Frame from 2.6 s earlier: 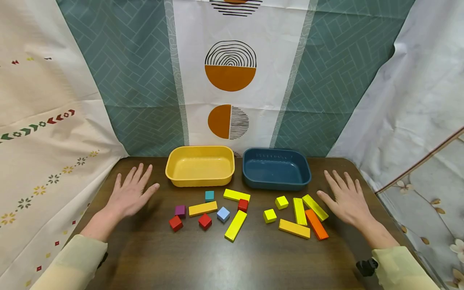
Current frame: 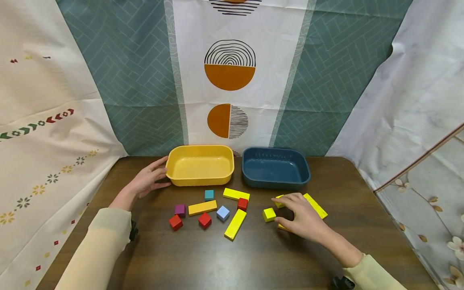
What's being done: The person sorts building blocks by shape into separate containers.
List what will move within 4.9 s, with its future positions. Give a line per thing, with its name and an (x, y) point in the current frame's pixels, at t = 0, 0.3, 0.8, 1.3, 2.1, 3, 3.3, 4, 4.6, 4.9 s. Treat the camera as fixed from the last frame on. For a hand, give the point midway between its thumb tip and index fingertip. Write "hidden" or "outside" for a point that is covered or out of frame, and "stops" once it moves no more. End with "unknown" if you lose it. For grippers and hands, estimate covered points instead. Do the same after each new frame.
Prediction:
small yellow cube: (269, 214) (269, 214) (269, 214) (269, 214) (269, 215) (267, 211) (265, 196) (250, 168) (237, 159) (232, 157)
right hand: (272, 211) (273, 212) (272, 214) (271, 214) (270, 217) (268, 214) (266, 199) (250, 169) (237, 160) (232, 159)

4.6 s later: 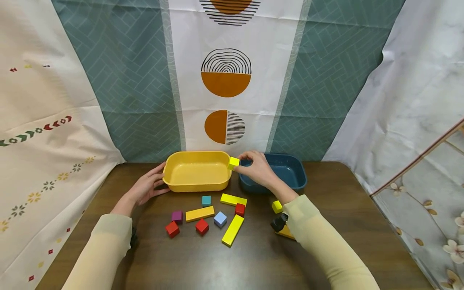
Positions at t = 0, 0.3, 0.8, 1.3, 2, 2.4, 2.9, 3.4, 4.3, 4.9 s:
small yellow cube: (233, 164) (229, 162) (221, 163) (222, 178) stops
right hand: (234, 165) (229, 164) (221, 165) (218, 160) (231, 155) (242, 156) (260, 161) (274, 169) (282, 195) (282, 204)

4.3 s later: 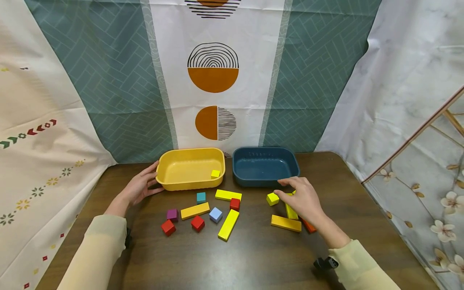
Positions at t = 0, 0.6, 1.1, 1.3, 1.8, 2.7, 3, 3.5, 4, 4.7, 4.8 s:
small yellow cube: (273, 199) (273, 199) (273, 199) (273, 199) (273, 198) (272, 198) (270, 198) (269, 196) (269, 187) (265, 175) (263, 173)
right hand: (275, 188) (275, 197) (274, 203) (274, 203) (273, 203) (273, 202) (273, 201) (271, 199) (271, 190) (268, 179) (265, 176)

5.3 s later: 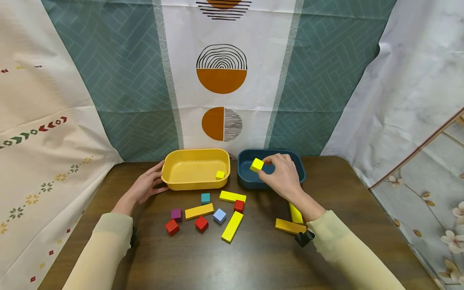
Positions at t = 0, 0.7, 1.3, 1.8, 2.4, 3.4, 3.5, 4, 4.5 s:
small yellow cube: (257, 165) (242, 161) (229, 160) (220, 163) (212, 166) (188, 179) stops
right hand: (259, 168) (245, 163) (231, 162) (221, 164) (214, 167) (218, 158) (218, 157) (224, 160) (233, 170)

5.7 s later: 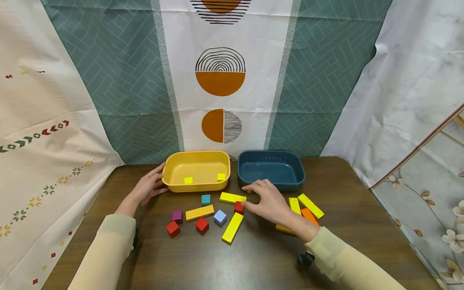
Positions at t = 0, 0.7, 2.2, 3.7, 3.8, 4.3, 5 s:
small red cube: (239, 208) (239, 208) (240, 207) (238, 194) (238, 192) (234, 181) (228, 169)
right hand: (241, 198) (240, 208) (240, 209) (240, 196) (240, 193) (235, 183) (229, 171)

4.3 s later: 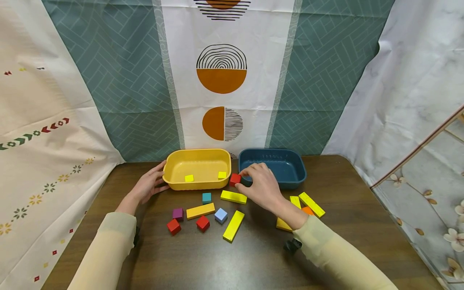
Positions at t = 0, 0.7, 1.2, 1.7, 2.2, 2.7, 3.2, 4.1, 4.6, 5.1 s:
small red cube: (235, 180) (229, 167) (224, 161) (220, 160) (218, 164) (214, 167) (214, 175) (200, 178) stops
right hand: (236, 181) (230, 169) (225, 162) (221, 160) (218, 164) (215, 167) (213, 165) (212, 164) (212, 171) (217, 188)

